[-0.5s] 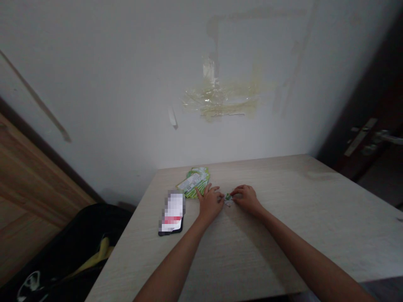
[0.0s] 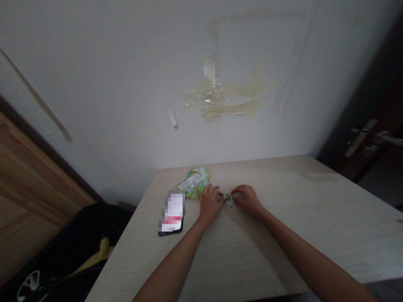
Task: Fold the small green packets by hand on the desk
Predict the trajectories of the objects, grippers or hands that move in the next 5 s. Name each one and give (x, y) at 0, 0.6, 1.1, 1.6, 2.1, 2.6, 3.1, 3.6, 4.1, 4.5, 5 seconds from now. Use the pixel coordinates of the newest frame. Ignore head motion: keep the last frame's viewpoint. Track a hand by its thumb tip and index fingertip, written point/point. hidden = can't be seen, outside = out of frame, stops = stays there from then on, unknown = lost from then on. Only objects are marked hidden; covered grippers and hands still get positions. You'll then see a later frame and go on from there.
right hand: (234, 197)/(232, 192) (232, 195)/(233, 193) (238, 194)/(235, 194) (234, 199)/(229, 199) (234, 200)/(228, 200) (233, 197)/(231, 198) (232, 195)/(230, 194) stops

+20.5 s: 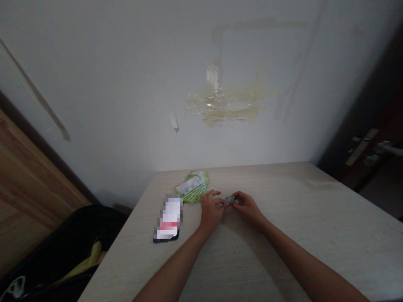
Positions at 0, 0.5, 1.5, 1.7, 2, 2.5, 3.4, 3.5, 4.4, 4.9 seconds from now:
left hand: (227, 204)/(226, 204) (227, 205)/(227, 204) (226, 203)/(227, 202) (227, 201)/(227, 201) (227, 203)/(227, 201) (226, 202)/(225, 201) (219, 198)/(219, 198) (219, 198)/(219, 198) (222, 205)/(220, 205) (227, 207)/(225, 204)
right hand: (231, 203)/(231, 200) (232, 204)/(232, 196) (232, 200)/(231, 198) (231, 201)/(231, 199) (232, 202)/(231, 201) (231, 201)/(231, 201) (236, 195)/(235, 195) (236, 194)/(236, 195) (233, 204)/(233, 201) (232, 204)/(233, 201)

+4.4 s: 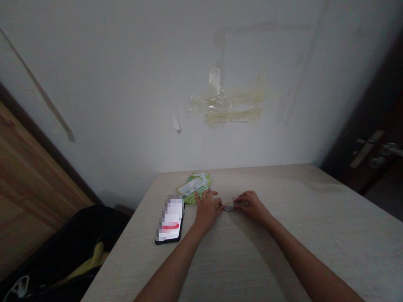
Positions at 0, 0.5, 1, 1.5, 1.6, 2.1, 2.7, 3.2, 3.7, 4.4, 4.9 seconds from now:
small green and white packet: (229, 207) (231, 206) (230, 205) (228, 206) (229, 206) (229, 207) (229, 204) (231, 200) stops

